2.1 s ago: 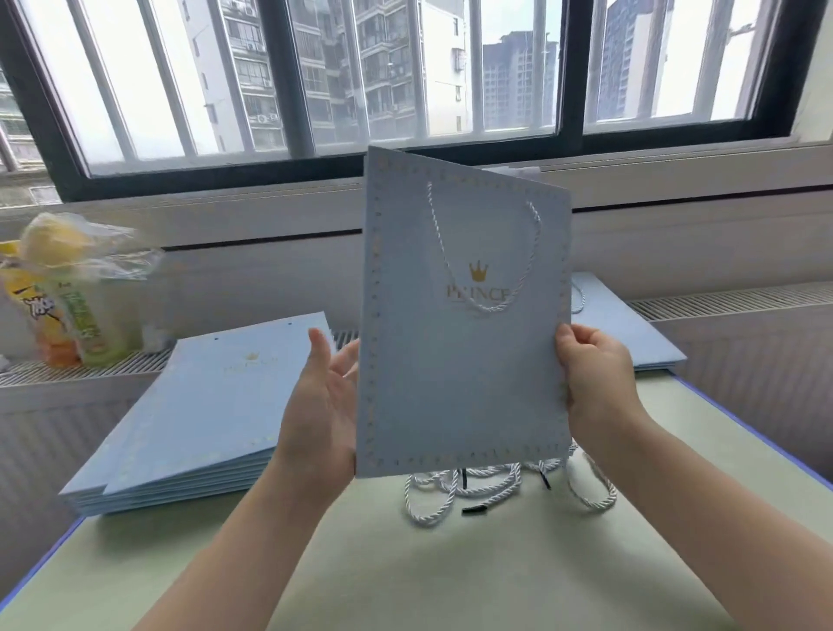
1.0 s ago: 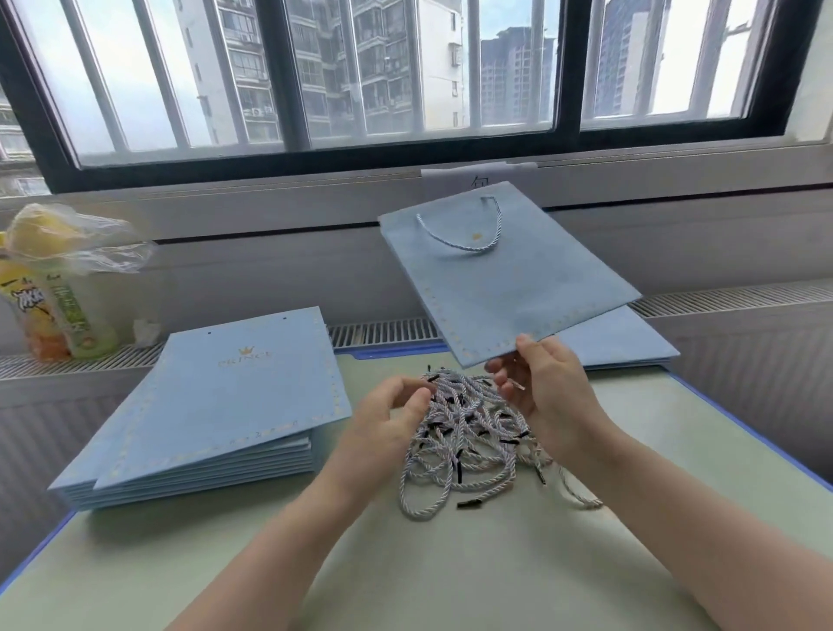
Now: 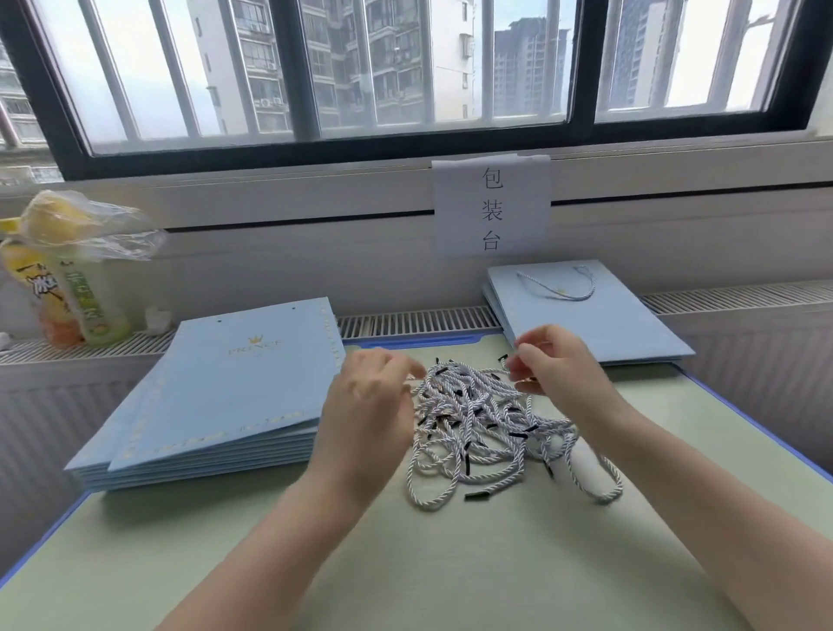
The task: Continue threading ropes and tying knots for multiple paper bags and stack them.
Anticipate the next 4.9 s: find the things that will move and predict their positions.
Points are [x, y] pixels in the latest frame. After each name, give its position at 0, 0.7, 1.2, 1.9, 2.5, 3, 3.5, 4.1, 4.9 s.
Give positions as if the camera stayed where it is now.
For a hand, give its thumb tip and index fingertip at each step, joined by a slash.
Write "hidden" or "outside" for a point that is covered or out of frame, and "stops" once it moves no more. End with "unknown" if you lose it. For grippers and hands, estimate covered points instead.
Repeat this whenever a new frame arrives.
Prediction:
light blue paper gift bag: [237, 375] [237, 367] [384, 366] [498, 421] [548, 535] [520, 553] [517, 557] [519, 558] [530, 540]
twisted silver rope with black tips: hidden [475, 361] [517, 391] hidden hidden [503, 449] [494, 457] [446, 421] [452, 372]
left hand: [397, 390]/[419, 375] [352, 361]/[332, 367] [475, 387]/[471, 355] [362, 312]/[327, 290] [419, 398]/[414, 388] [450, 383]/[473, 379] [429, 379]/[437, 388] [418, 400]/[408, 423] [420, 372]/[424, 394]
right hand: [522, 346]/[514, 347] [466, 350]/[466, 357] [487, 357]/[465, 342] [544, 320]/[512, 349] [512, 304]/[481, 282] [449, 371]/[431, 369] [442, 389]/[430, 384] [440, 419]/[418, 415] [446, 371]/[453, 370]

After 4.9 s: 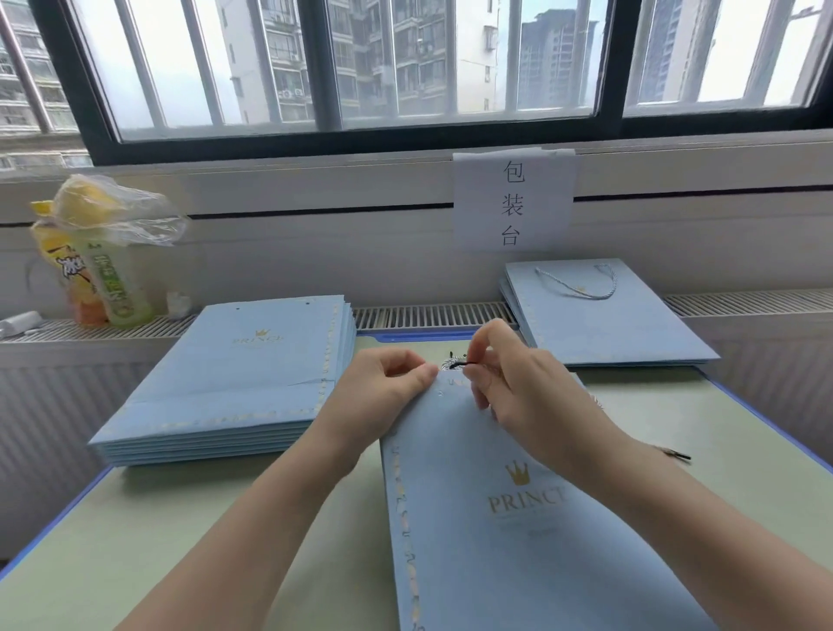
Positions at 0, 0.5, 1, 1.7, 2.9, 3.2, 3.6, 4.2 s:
light blue paper gift bag: [544, 536] [531, 533] [531, 532] [526, 547] [523, 546] [527, 547] [528, 557] [527, 556]
twisted silver rope with black tips: [469, 366] [444, 388] [465, 387] [454, 400] [468, 408] [452, 413] [432, 445] [435, 395]
left hand: [435, 364]/[438, 386] [428, 333]/[398, 393] [429, 339]/[404, 383] [429, 342]/[414, 396] [438, 359]/[417, 406] [425, 364]/[396, 411] [418, 379]/[386, 414] [427, 372]/[402, 397]
right hand: [462, 364]/[469, 363] [475, 395]/[456, 394] [437, 389]/[442, 384] [422, 391]/[420, 391] [423, 404]/[417, 396] [427, 411]/[427, 408] [427, 443]/[443, 433] [440, 370]/[438, 373]

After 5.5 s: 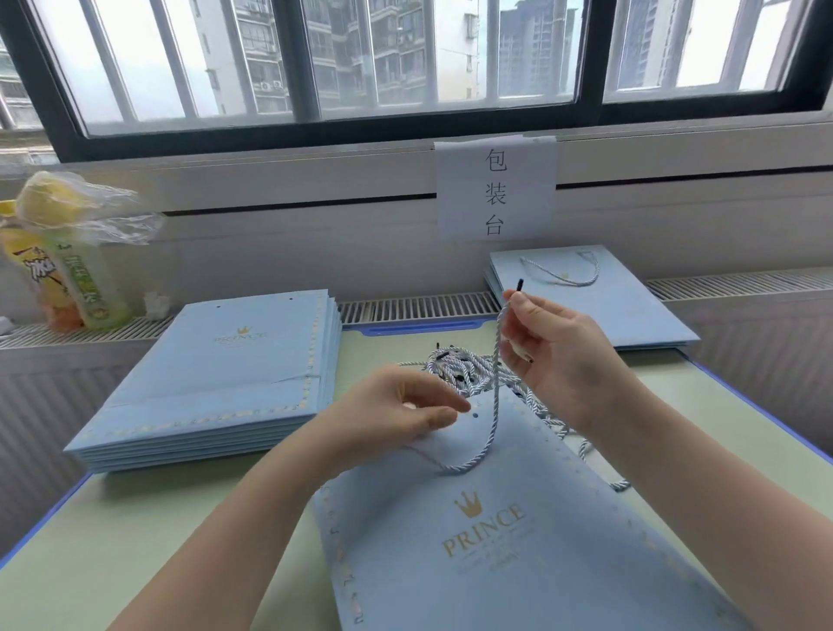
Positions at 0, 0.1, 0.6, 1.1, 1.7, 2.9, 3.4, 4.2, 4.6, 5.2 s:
light blue paper gift bag: [510, 557] [510, 557] [496, 581] stops
twisted silver rope with black tips: [493, 429] [502, 440] [472, 493] [455, 505] [465, 511] [470, 515] [471, 513] [474, 516] [472, 515] [472, 528]
left hand: [454, 417]/[472, 410] [448, 413]/[461, 395] [459, 395]/[447, 396] [452, 414]/[440, 419] [429, 421]/[445, 427] [428, 414]/[443, 413] [438, 406]/[450, 396] [456, 412]/[450, 402] [444, 415]/[450, 411] [435, 420]/[452, 425]
right hand: [507, 299]/[499, 295] [496, 304]/[486, 305] [464, 356]/[459, 354] [443, 387]/[429, 393] [438, 395]/[427, 397] [443, 413]/[429, 412] [435, 413]/[430, 414] [439, 421]/[432, 419] [428, 428]/[435, 416] [439, 441]/[437, 435]

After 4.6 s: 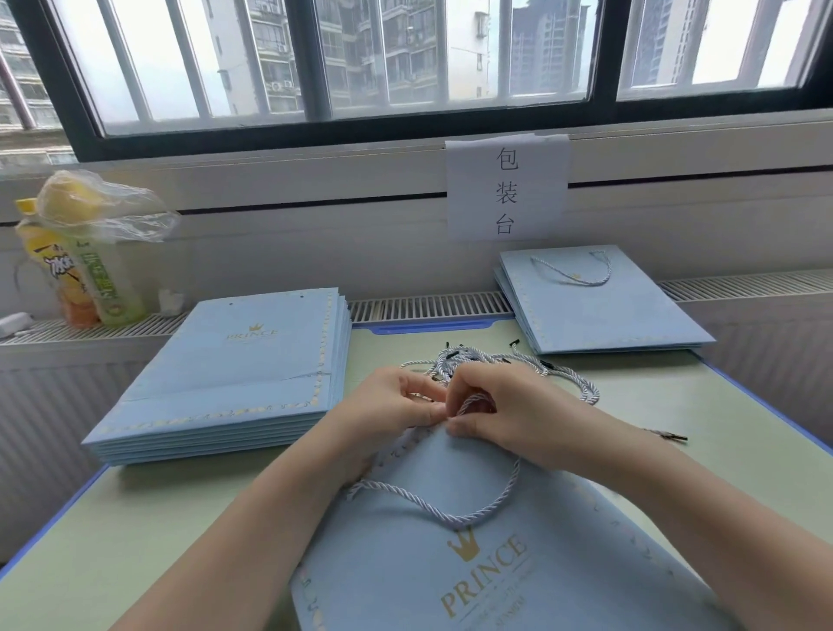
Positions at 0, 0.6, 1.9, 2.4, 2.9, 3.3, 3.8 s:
light blue paper gift bag: [505, 585] [505, 585] [509, 578] [530, 538] [564, 468] [465, 385] [445, 343]
twisted silver rope with black tips: [482, 514] [482, 527] [488, 512] [519, 425] [592, 323] [497, 329] [482, 286]
left hand: [453, 414]/[460, 410] [445, 419]/[461, 424] [471, 411]/[478, 402] [381, 327]/[387, 308] [462, 371]/[474, 392] [359, 314]/[377, 330] [340, 285]/[364, 287]
right hand: [438, 426]/[445, 414] [448, 440]/[447, 433] [454, 424]/[455, 416] [525, 290]/[520, 294] [640, 246]/[626, 233] [508, 322]/[496, 314] [552, 287]/[549, 285]

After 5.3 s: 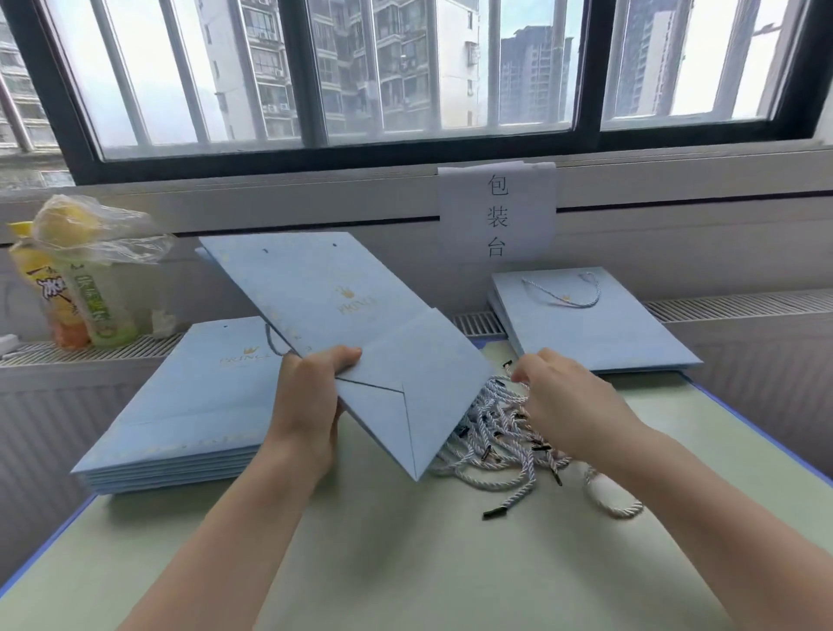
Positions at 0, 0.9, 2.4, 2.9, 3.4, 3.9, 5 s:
light blue paper gift bag: [361, 332] [458, 368] [537, 576] [538, 577] [531, 587] [533, 582] [538, 582]
twisted silver rope with black tips: [512, 371] [555, 275] [453, 405] [504, 346] [448, 383] [450, 391] [464, 377]
left hand: [362, 348]/[371, 324] [421, 385]/[440, 366] [476, 408]/[463, 423] [442, 393]/[443, 423] [449, 384]/[440, 425] [438, 388]/[440, 416] [463, 432]/[456, 421]
right hand: [535, 388]/[515, 376] [589, 269]/[591, 276] [456, 381]/[478, 404] [527, 328]/[525, 345] [450, 393]/[449, 396] [451, 391]/[469, 406] [469, 381]/[457, 373]

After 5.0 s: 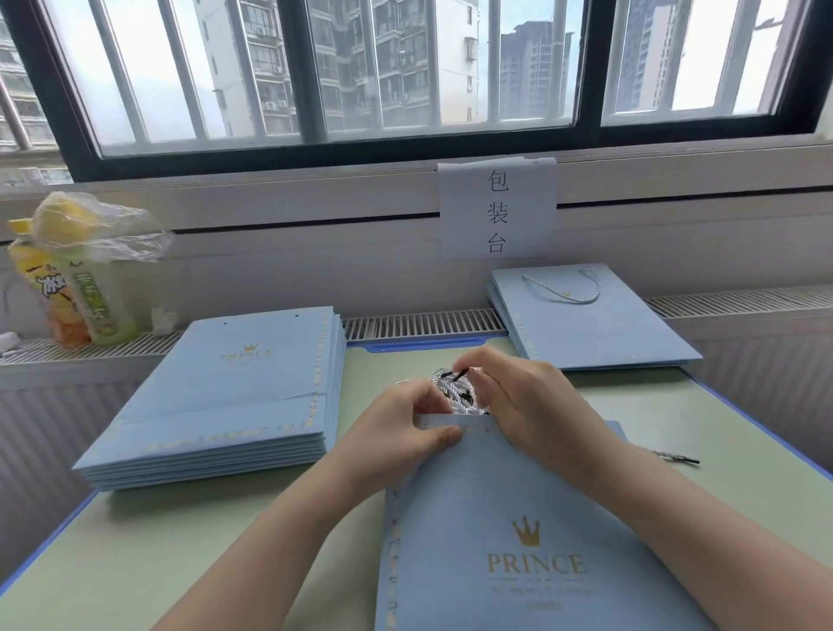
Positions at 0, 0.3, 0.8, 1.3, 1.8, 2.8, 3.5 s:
light blue paper gift bag: [538, 575] [512, 547] [518, 564] [518, 563] [517, 559] [517, 563] [520, 587]
twisted silver rope with black tips: [463, 372] [459, 389] [441, 419] [442, 416] [447, 411] [447, 414] [448, 441]
left hand: [463, 426]/[456, 416] [439, 408]/[435, 400] [436, 412]/[444, 408] [439, 408]/[446, 402] [435, 406]/[448, 398] [434, 401]/[448, 395] [422, 437]/[443, 437]
right hand: [469, 376]/[456, 368] [464, 387]/[451, 388] [441, 419]/[438, 417] [472, 426]/[460, 425] [462, 414]/[462, 414] [436, 421]/[438, 419] [430, 461]/[439, 448]

